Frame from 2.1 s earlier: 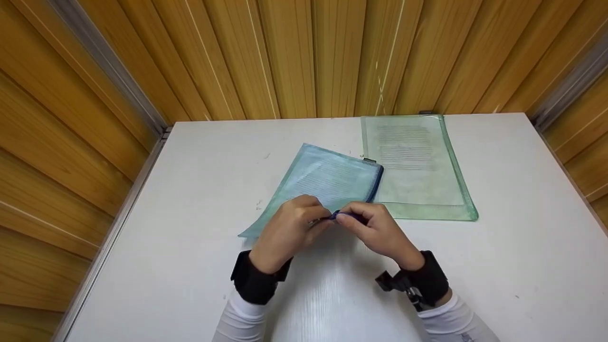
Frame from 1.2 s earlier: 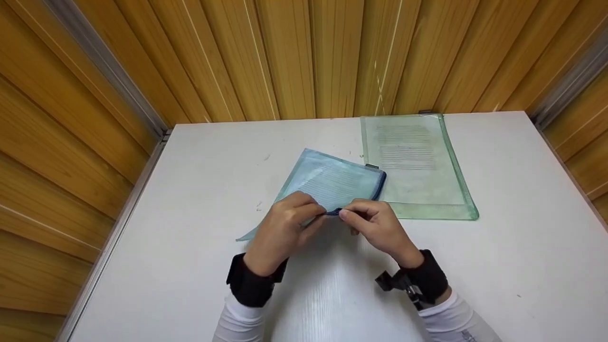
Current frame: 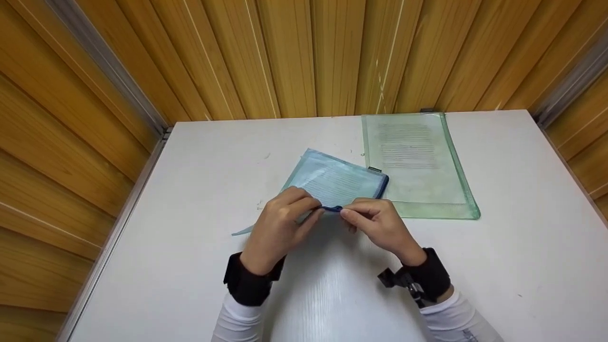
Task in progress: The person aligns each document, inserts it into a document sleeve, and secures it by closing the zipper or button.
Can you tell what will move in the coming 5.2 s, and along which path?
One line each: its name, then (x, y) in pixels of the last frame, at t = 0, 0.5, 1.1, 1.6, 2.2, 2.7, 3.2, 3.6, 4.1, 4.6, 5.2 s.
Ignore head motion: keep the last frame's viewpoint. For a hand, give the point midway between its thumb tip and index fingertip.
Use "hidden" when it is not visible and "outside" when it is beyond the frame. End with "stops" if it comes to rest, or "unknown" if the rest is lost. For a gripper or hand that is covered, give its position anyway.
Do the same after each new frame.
left hand: (327, 214) (326, 212) (329, 215) (319, 208) (316, 206) (314, 204) (311, 203) (311, 202) (309, 201) stops
right hand: (346, 220) (347, 220) (348, 220) (349, 218) (351, 216) (352, 215) (354, 215) stops

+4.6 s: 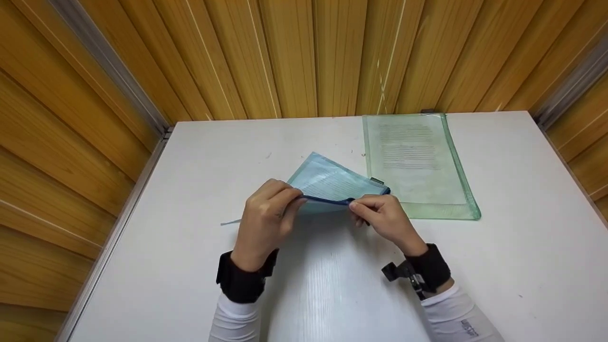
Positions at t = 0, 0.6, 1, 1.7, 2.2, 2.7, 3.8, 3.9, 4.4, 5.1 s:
left hand: (309, 201) (308, 200) (306, 199) (303, 198) (303, 197) (300, 196) (295, 194) (295, 194) (289, 192) (285, 189)
right hand: (355, 214) (357, 212) (358, 211) (360, 210) (361, 208) (364, 208) (367, 206) (367, 206) (370, 204) (372, 203)

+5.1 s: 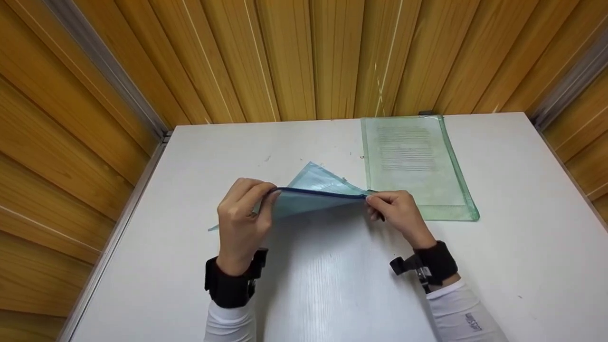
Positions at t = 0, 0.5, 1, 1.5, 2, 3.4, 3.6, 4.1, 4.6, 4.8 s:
left hand: (284, 193) (285, 192) (282, 191) (280, 191) (279, 190) (271, 189) (271, 189) (268, 189) stops
right hand: (371, 206) (372, 205) (374, 203) (375, 202) (376, 202) (381, 201) stops

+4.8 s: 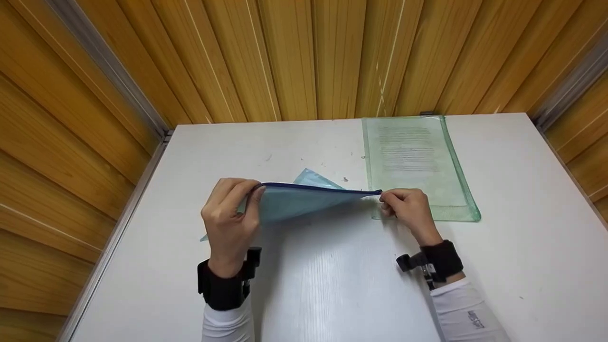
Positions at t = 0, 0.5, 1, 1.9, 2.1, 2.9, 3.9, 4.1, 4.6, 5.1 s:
blue mesh zipper document sleeve: (303, 199) (303, 199) (302, 199) (300, 199) (300, 199) (302, 200) (306, 203) (310, 206) (321, 212) (330, 219)
white printed paper document: hidden hidden hidden hidden hidden hidden hidden hidden (323, 207) (331, 217)
left hand: (267, 189) (267, 188) (266, 188) (261, 188) (260, 188) (268, 190) (291, 194) (307, 201) (362, 235) (384, 262)
right hand: (386, 200) (387, 200) (387, 199) (389, 199) (390, 199) (391, 202) (366, 207) (361, 205) (370, 192) (371, 204)

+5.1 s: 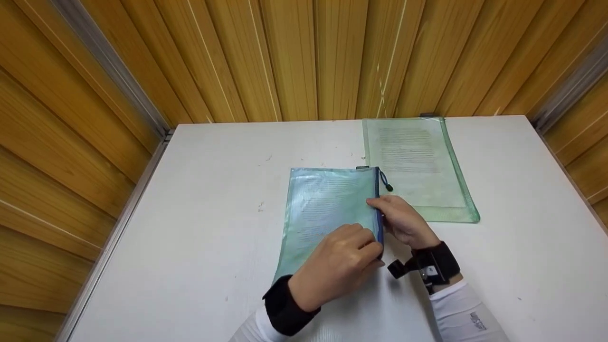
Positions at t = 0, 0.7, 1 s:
left hand: (383, 262) (340, 225) unknown

